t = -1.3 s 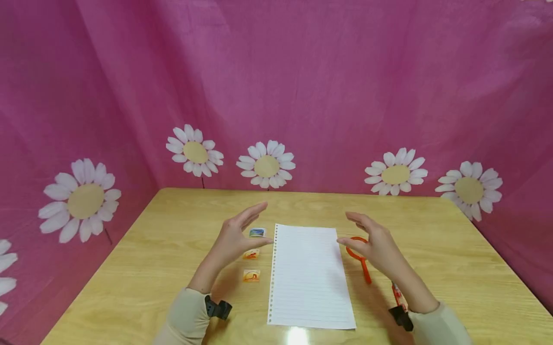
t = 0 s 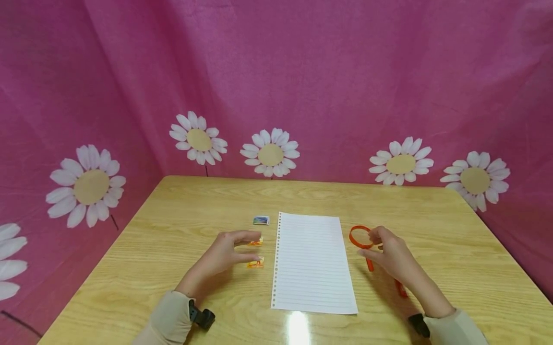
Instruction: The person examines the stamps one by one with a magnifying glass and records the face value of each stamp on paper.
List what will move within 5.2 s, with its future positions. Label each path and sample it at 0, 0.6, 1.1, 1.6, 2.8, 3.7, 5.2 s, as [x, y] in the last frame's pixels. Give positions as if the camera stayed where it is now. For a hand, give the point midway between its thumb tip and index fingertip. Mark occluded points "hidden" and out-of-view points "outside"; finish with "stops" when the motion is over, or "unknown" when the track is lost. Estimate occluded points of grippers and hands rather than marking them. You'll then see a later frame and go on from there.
orange-red magnifying glass: [364, 243] [364, 243] [364, 243] [363, 243] [368, 232] [368, 244] [322, 254]
left hand: [266, 243] [259, 253] [258, 260] [258, 260] unknown
right hand: [364, 243] [364, 252] [362, 255] [366, 254] [375, 245] [379, 254] [338, 260]

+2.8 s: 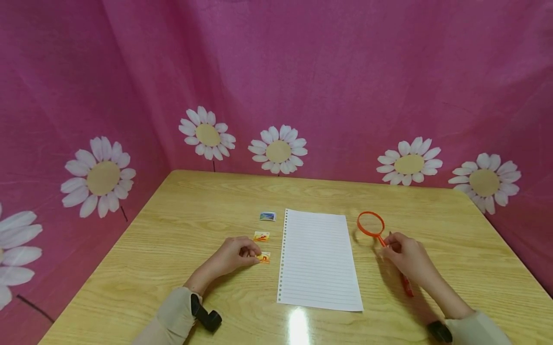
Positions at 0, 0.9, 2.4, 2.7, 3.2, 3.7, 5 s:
orange-red magnifying glass: [375, 231] [375, 242] [329, 251] [315, 253] [301, 257] [289, 258] [282, 260]
right hand: [382, 244] [385, 252] [345, 257] [330, 257] [317, 259] [306, 259] [299, 260]

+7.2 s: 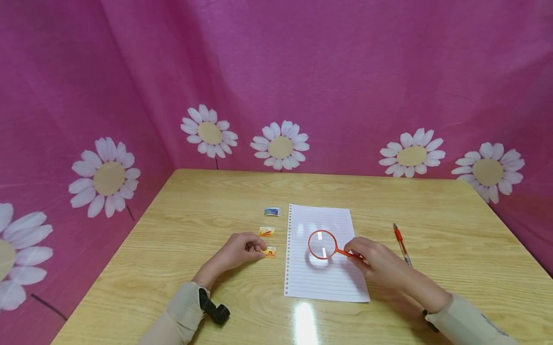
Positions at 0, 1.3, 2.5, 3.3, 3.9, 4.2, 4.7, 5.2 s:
orange-red magnifying glass: [332, 248] [358, 248] [376, 243] [381, 242] [380, 242] [380, 243] stops
right hand: [349, 253] [373, 254] [389, 252] [389, 251] [387, 254] [387, 257] [382, 263] [383, 257]

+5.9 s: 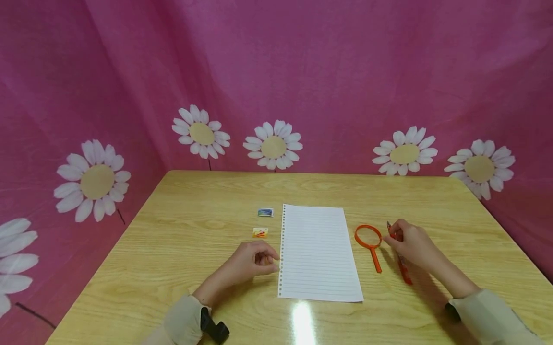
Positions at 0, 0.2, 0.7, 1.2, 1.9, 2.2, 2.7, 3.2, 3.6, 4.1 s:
red ballpoint pen: [400, 259] [400, 259] [400, 259] [396, 249] [397, 247] [401, 248] [398, 249] [395, 250] [391, 238] [405, 229]
left hand: [281, 261] [286, 267] [289, 279] stops
right hand: [386, 234] [388, 229] [390, 229] [390, 231] [389, 222] [389, 226] [395, 228] [402, 230] [404, 222] [400, 220]

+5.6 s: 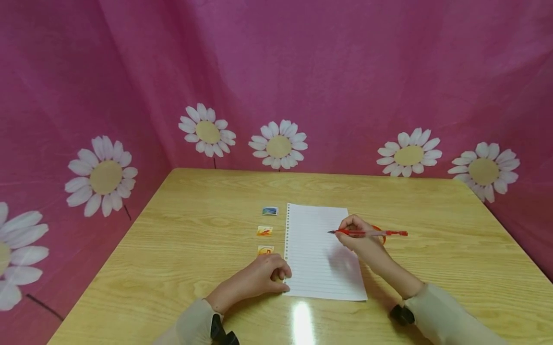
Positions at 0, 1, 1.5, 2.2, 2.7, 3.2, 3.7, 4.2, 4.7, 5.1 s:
red ballpoint pen: [368, 233] [330, 233] [327, 233] [328, 232] [327, 232] [329, 230] stops
right hand: [339, 231] [309, 236] [307, 236] [308, 237] stops

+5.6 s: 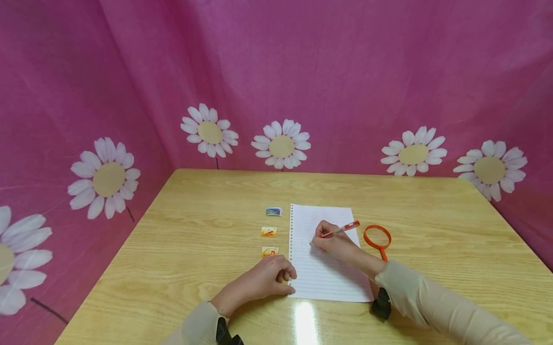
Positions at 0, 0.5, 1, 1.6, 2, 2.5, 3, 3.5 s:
red ballpoint pen: [336, 232] [336, 232] [338, 232] [342, 233] [346, 233] [354, 234] [372, 233] [389, 234]
right hand: [318, 238] [317, 237] [316, 235] [318, 235] [322, 235] [330, 234] [343, 232] [358, 232]

